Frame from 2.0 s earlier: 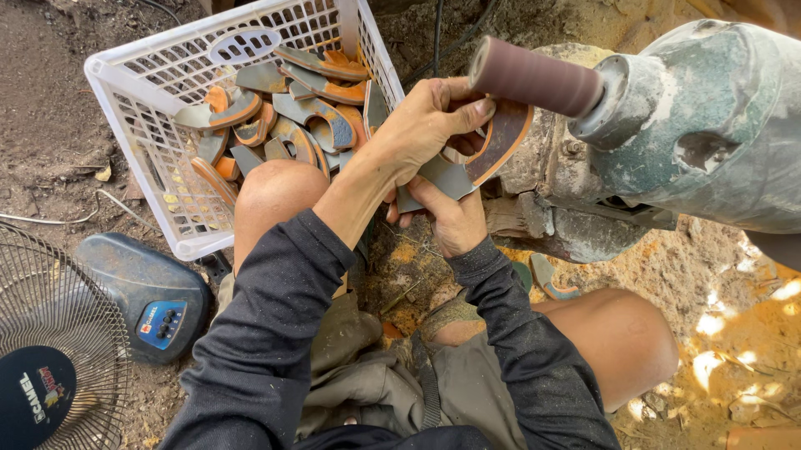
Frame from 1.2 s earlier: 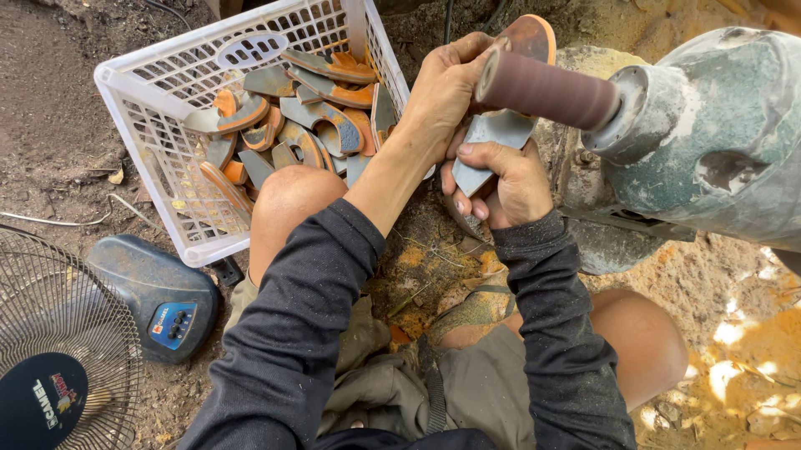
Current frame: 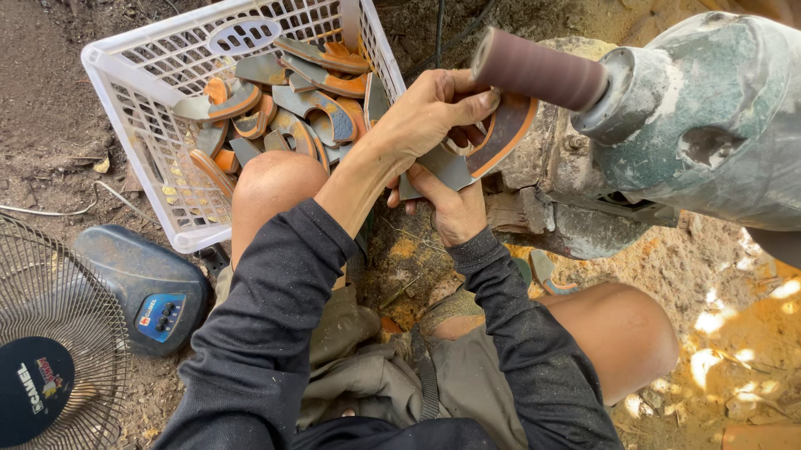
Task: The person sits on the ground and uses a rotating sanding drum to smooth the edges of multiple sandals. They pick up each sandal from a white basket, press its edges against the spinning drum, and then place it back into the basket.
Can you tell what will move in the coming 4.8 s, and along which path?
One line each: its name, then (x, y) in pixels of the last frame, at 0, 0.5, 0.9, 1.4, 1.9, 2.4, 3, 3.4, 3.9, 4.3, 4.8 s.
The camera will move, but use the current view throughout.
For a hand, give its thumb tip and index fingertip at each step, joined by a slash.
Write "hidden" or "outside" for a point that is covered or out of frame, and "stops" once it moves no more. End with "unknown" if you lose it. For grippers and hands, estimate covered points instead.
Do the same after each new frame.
curved grey and orange layered piece: (482, 156) (502, 159) (510, 169) (500, 165) (503, 161) (502, 154) (515, 111) (515, 108) (506, 157) (519, 168) (517, 159)
left hand: (498, 101)/(508, 99) (489, 129)/(513, 101) (488, 127)/(519, 108) (483, 117)/(510, 101) (492, 115)/(514, 90) (498, 92)/(511, 79) (509, 12)/(513, 23) (511, 18)/(518, 24) (496, 104)/(510, 85) (490, 132)/(514, 106) (497, 111)/(516, 85)
right hand: (416, 162)/(403, 160) (466, 203)/(476, 183) (533, 185)/(519, 188) (517, 183)/(505, 194) (520, 185)/(497, 194) (522, 167)/(489, 186) (533, 99)/(505, 127) (531, 106)/(504, 131) (528, 172)/(495, 190) (547, 183)/(533, 196) (546, 170)/(528, 188)

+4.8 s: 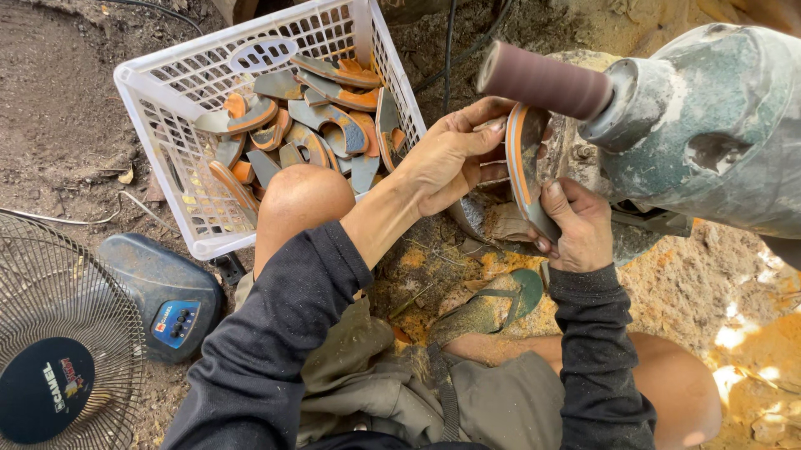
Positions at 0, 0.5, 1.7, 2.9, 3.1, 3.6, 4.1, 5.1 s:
curved grey and orange layered piece: (524, 172) (522, 140) (522, 158) (507, 187) (512, 183) (507, 172) (506, 158) (469, 167)
left hand: (503, 126)/(522, 102) (508, 74)/(518, 64) (509, 95)/(519, 87) (511, 161)/(515, 153) (503, 138)/(516, 120) (514, 112)/(529, 103) (513, 98)/(525, 103) (443, 104)/(460, 82)
right hand: (553, 183)/(536, 201) (553, 141)/(516, 160) (551, 161)/(524, 174) (537, 172)/(516, 158) (542, 161)/(504, 169) (543, 142)/(507, 151) (547, 119)/(508, 138) (450, 184)/(450, 169)

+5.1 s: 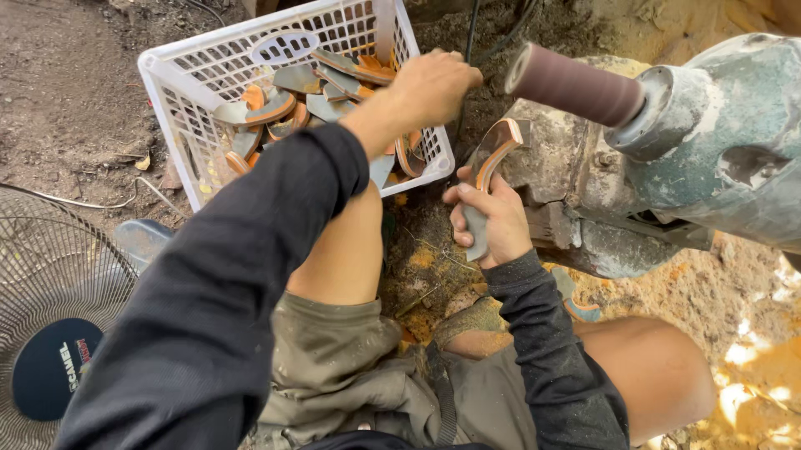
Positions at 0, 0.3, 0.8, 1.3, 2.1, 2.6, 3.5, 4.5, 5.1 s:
curved grey and orange layered piece: (484, 172) (458, 156) (480, 148) (536, 135) (597, 61) (598, 58) (565, 125) (552, 160) (570, 136)
white plastic basket: (297, 117) (299, 101) (288, 108) (289, 115) stops
left hand: (460, 107)/(478, 86) (429, 97)/(426, 88) (433, 60)/(439, 44) (527, 108)/(544, 93) (549, 95)/(560, 89) (554, 79)/(570, 67) (551, 100)/(562, 97) (534, 132)/(555, 124) (550, 108)/(559, 109)
right hand: (464, 190)/(465, 173) (437, 170)/(448, 153) (459, 174)/(467, 138) (505, 172)/(507, 163) (528, 128)/(521, 135) (536, 110)/(538, 99) (541, 151)/(554, 162) (559, 187)/(561, 195) (558, 155)/(563, 147)

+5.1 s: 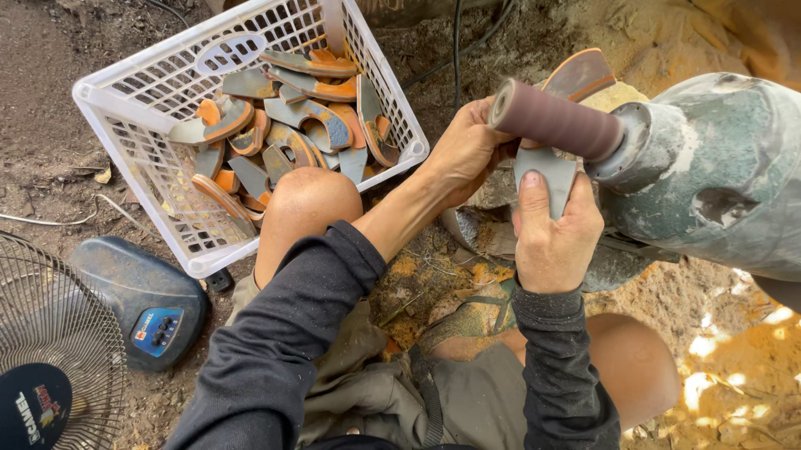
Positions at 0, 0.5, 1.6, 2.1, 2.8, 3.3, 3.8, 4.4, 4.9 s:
curved grey and orange layered piece: (544, 153) (547, 147) (515, 201) (522, 195) (539, 149) (545, 146) (532, 168) (516, 206) (531, 172)
left hand: (525, 122)/(534, 123) (532, 106)/(540, 105) (489, 167)/(501, 164) (497, 156)/(518, 142) (522, 113)/(532, 109) (534, 98)/(547, 88) (508, 137)/(520, 125) (485, 174)/(494, 167) (504, 141)/(521, 127)
right hand: (533, 175)/(537, 166) (533, 165)/(539, 154) (534, 228)/(525, 214) (542, 222)/(532, 208) (536, 171)/(537, 159) (534, 162)/(536, 149) (542, 201)/(537, 188) (546, 239)/(533, 218) (550, 208)/(539, 192)

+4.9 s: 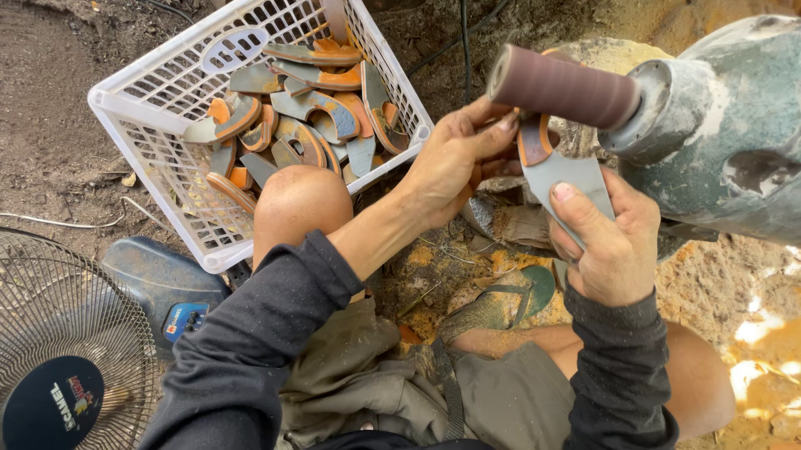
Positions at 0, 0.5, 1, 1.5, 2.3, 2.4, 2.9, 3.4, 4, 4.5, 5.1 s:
curved grey and orange layered piece: (543, 157) (552, 139) (549, 138) (537, 190) (556, 131) (550, 137) (525, 167) (550, 134) (533, 146) (547, 126) (538, 129)
left hand: (512, 124)/(532, 108) (525, 107)/(540, 93) (523, 105)/(538, 87) (501, 157)/(510, 154) (528, 109)/(541, 87) (522, 125)/(534, 107) (523, 64)/(545, 81) (554, 11)/(586, 5) (549, 48)/(576, 48) outside (526, 17)/(553, 25)
right hand: (565, 196)/(553, 178) (561, 171)/(556, 154) (550, 173)/(549, 155) (565, 226)/(555, 204) (544, 160)/(558, 160) (549, 180)/(559, 176) (542, 203)/(525, 210) (563, 160)/(538, 136) (543, 179)/(515, 156) (560, 141)/(539, 116) (557, 153)/(538, 124)

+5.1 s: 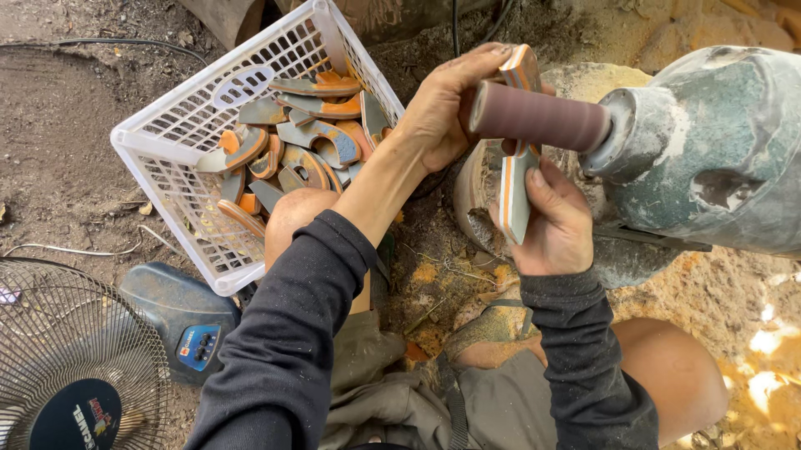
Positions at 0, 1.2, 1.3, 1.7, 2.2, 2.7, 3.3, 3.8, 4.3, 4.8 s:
curved grey and orange layered piece: (518, 153) (513, 176) (510, 181) (515, 189) (518, 149) (505, 179) (505, 204) (507, 191) (498, 202) (503, 196)
left hand: (496, 52)/(526, 56) (510, 74)/(537, 83) (511, 85)/(542, 100) (512, 87)/(544, 100) (498, 30)/(529, 25) (518, 79)/(541, 89) (514, 104)/(542, 140) (516, 99)/(542, 119) (501, 147)/(523, 136) (514, 131)/(528, 133)
right hand: (537, 175)/(519, 147) (519, 197)/(511, 162) (516, 206)/(509, 170) (521, 209)/(509, 176) (540, 157)/(523, 141) (509, 203)/(508, 162) (502, 229)/(498, 188) (511, 215)/(503, 181) (518, 195)/(482, 215) (531, 170)/(491, 197)

